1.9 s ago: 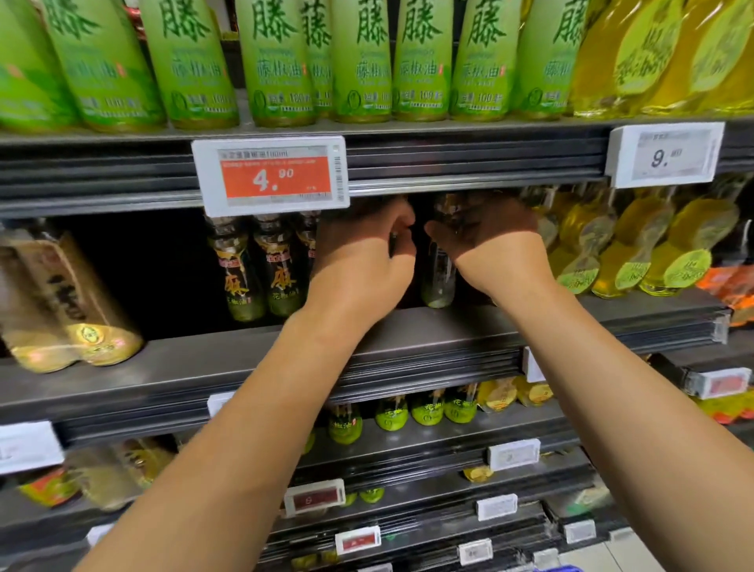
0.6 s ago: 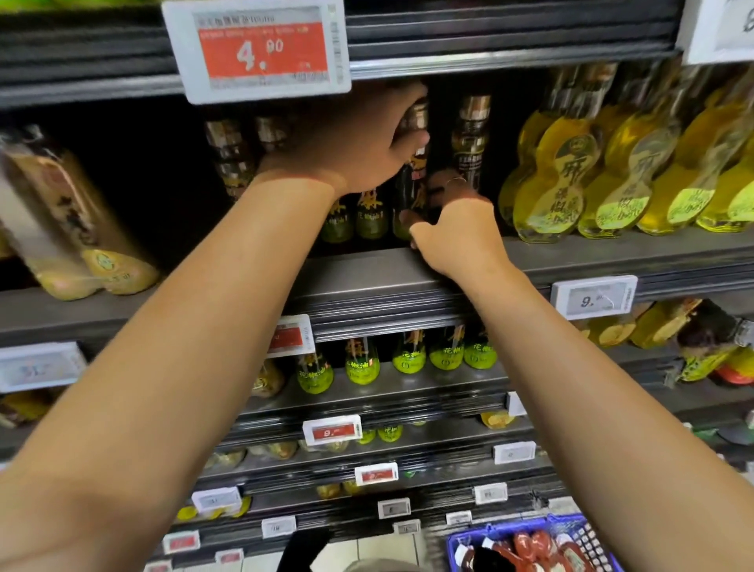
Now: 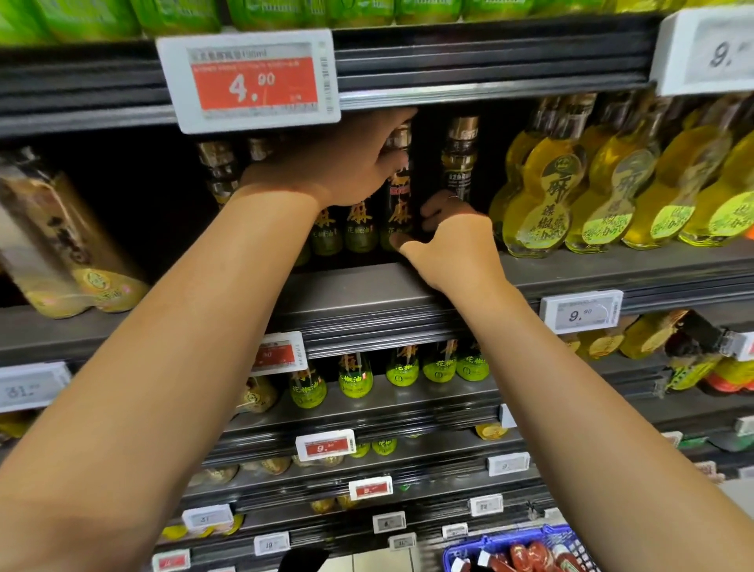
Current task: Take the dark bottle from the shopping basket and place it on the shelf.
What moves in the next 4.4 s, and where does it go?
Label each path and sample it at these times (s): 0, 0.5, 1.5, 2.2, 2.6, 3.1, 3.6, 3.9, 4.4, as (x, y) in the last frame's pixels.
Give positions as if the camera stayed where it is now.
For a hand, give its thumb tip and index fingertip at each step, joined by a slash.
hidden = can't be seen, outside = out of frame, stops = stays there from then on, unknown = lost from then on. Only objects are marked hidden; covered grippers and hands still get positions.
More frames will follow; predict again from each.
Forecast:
dark pepper oil bottle: (457, 177) (461, 188) (444, 186) (435, 186) (438, 184) (437, 183) (436, 183) (434, 183) (431, 187)
dark pepper oil bottle: (222, 183) (222, 183) (222, 183) (235, 206) (234, 207) (234, 210) (233, 204) (234, 202) (231, 208)
left hand: (405, 152)/(411, 99) (489, 136)/(472, 101) (391, 213)/(396, 159) (280, 248)/(214, 215) (270, 253)/(229, 218) (262, 256)/(232, 218) (299, 251)/(234, 216) (291, 247)/(225, 210) (247, 260)/(217, 265)
right hand: (396, 233)/(422, 225) (445, 230)/(480, 194) (437, 233)/(463, 189) (416, 231)/(447, 189) (413, 237)/(452, 198) (418, 233)/(448, 196) (407, 232)/(454, 193) (412, 235)/(456, 200) (441, 263)/(458, 246)

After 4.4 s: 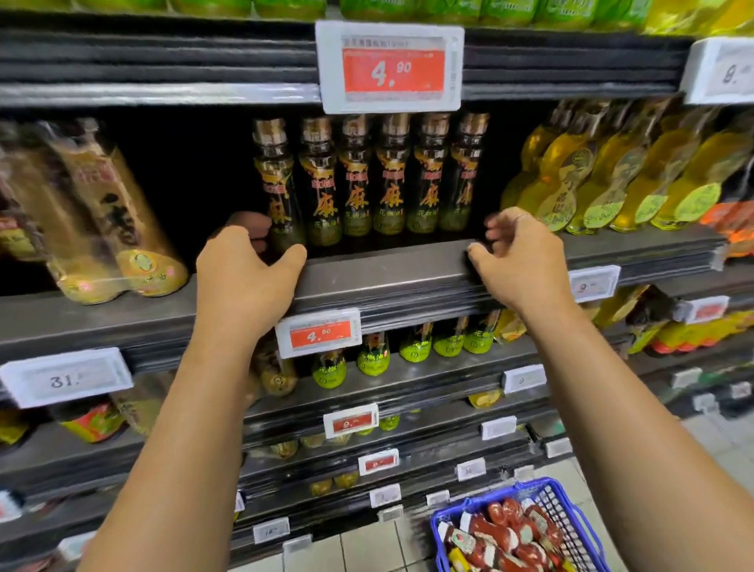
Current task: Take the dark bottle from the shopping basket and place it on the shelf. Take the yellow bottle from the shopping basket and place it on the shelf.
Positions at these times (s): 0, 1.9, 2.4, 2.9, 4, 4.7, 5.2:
blue shopping basket: (516, 537) (516, 537) (516, 537) (548, 544) outside outside outside
left hand: (295, 241)/(261, 246) outside (455, 570)/(428, 560) outside/(448, 569) outside outside outside
right hand: (470, 243)/(484, 228) outside unknown

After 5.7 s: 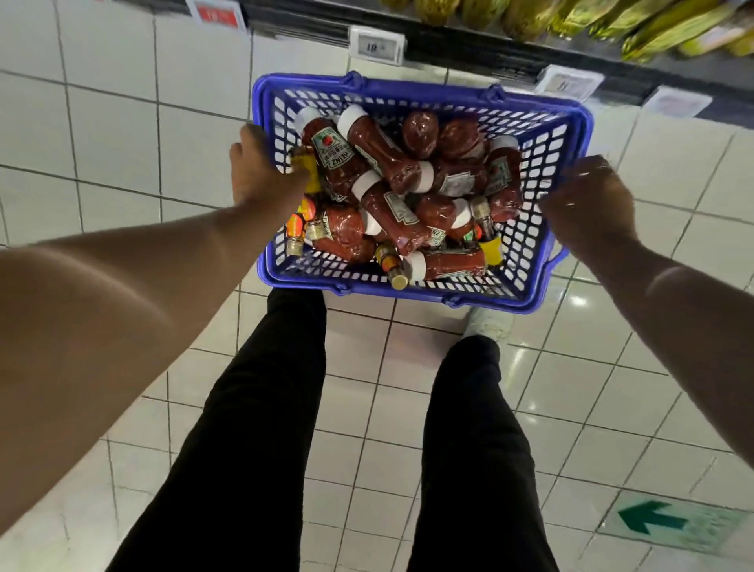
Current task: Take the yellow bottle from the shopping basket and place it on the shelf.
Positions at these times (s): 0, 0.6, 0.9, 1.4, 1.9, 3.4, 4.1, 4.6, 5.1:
yellow-label oil bottle: (306, 183) (304, 168) (319, 164) (381, 150) hidden hidden hidden hidden hidden
yellow-label oil bottle: (487, 232) (480, 221) (491, 216) (598, 201) hidden hidden hidden hidden hidden
left hand: (299, 171)/(268, 142) (324, 198)/(284, 170) unknown
right hand: (542, 196)/(556, 185) (462, 236)/(486, 228) (481, 232)/(493, 223) (572, 203)/(561, 198) unknown

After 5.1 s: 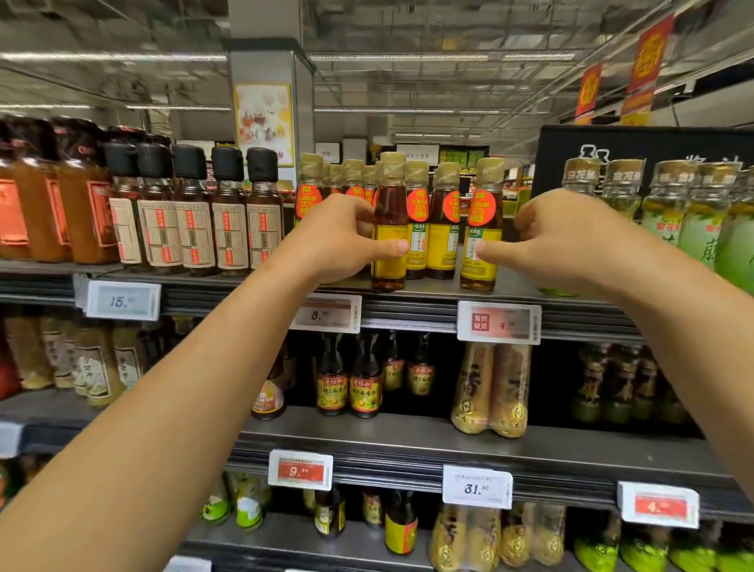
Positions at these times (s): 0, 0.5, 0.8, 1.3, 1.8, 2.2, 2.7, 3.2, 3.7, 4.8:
yellow-label oil bottle: (390, 224) (386, 232) (373, 225) (367, 224) (351, 220) (343, 219) stops
yellow-label oil bottle: (483, 224) (483, 224) (483, 224) (483, 224) (483, 224) (483, 224) (482, 221) (477, 228) (410, 225) (377, 218)
left hand: (411, 244)/(375, 210) (423, 158)/(377, 161) (393, 165)/(382, 159) (361, 172)/(391, 158) (314, 163)/(327, 130) (310, 173)/(326, 142) (431, 142)/(437, 120) (498, 179)/(517, 150) (409, 149)/(406, 124) (346, 243)/(310, 199)
right hand: (469, 244)/(517, 258) (376, 259)/(397, 256) (369, 256)/(385, 235) (357, 264)/(375, 241) (344, 263)/(361, 260) (331, 263)/(348, 257) (454, 250)/(466, 236) (456, 253)/(490, 232) (392, 250)/(426, 220) (364, 250)/(394, 224)

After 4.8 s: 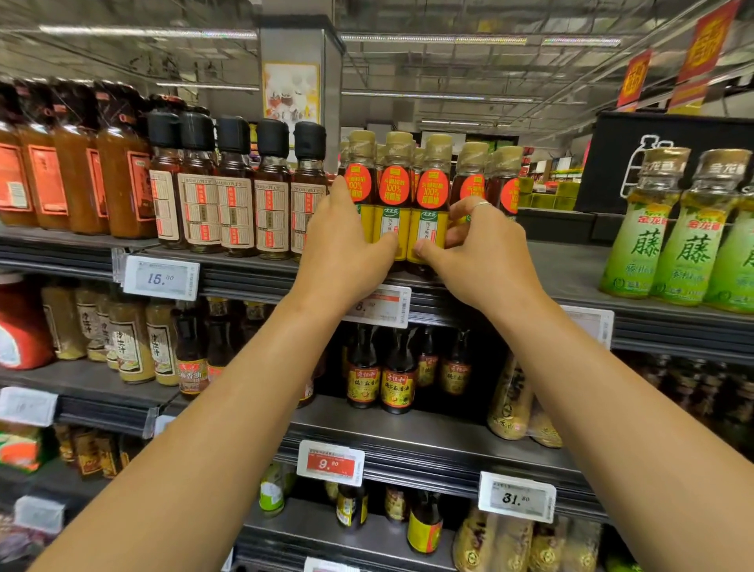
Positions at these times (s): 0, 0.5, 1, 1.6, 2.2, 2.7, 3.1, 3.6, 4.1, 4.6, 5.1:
left hand: (394, 229)/(357, 179) (367, 284)/(359, 252) outside outside outside outside outside outside outside outside outside
right hand: (413, 238)/(445, 210) (476, 278)/(484, 257) outside outside outside outside outside outside outside outside outside/(510, 562)

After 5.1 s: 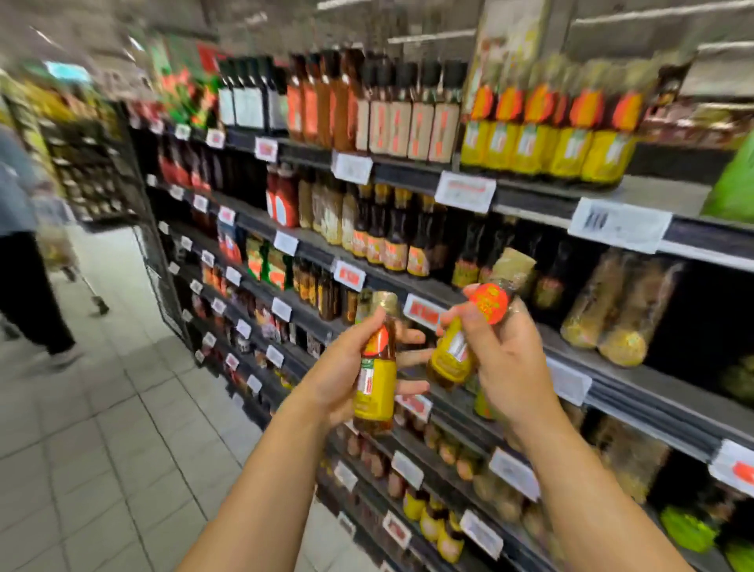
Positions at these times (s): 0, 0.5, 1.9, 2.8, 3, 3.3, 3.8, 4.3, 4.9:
yellow-label oil bottle: (377, 366) (390, 195) (514, 102) (651, 31) (665, 91) (646, 129) (653, 137) (648, 119) (642, 129)
yellow-label oil bottle: (477, 321) (496, 175) (539, 108) (497, 91) (497, 91) (521, 99) (523, 101) (528, 104) (515, 98)
left hand: (389, 309)/(410, 338) (402, 131)/(409, 157) (531, 35)/(533, 67) outside/(678, 7) outside (602, 64)/(615, 49) (603, 71)/(622, 47) (598, 72)/(613, 55) (617, 69)/(640, 21)
right hand: (470, 297)/(463, 294) (464, 171)/(478, 165) (528, 143)/(559, 135) (565, 99)/(618, 73) (596, 131)/(628, 120) (594, 163)/(624, 154) (596, 174)/(649, 176) (533, 161)/(582, 152) (599, 152)/(633, 151)

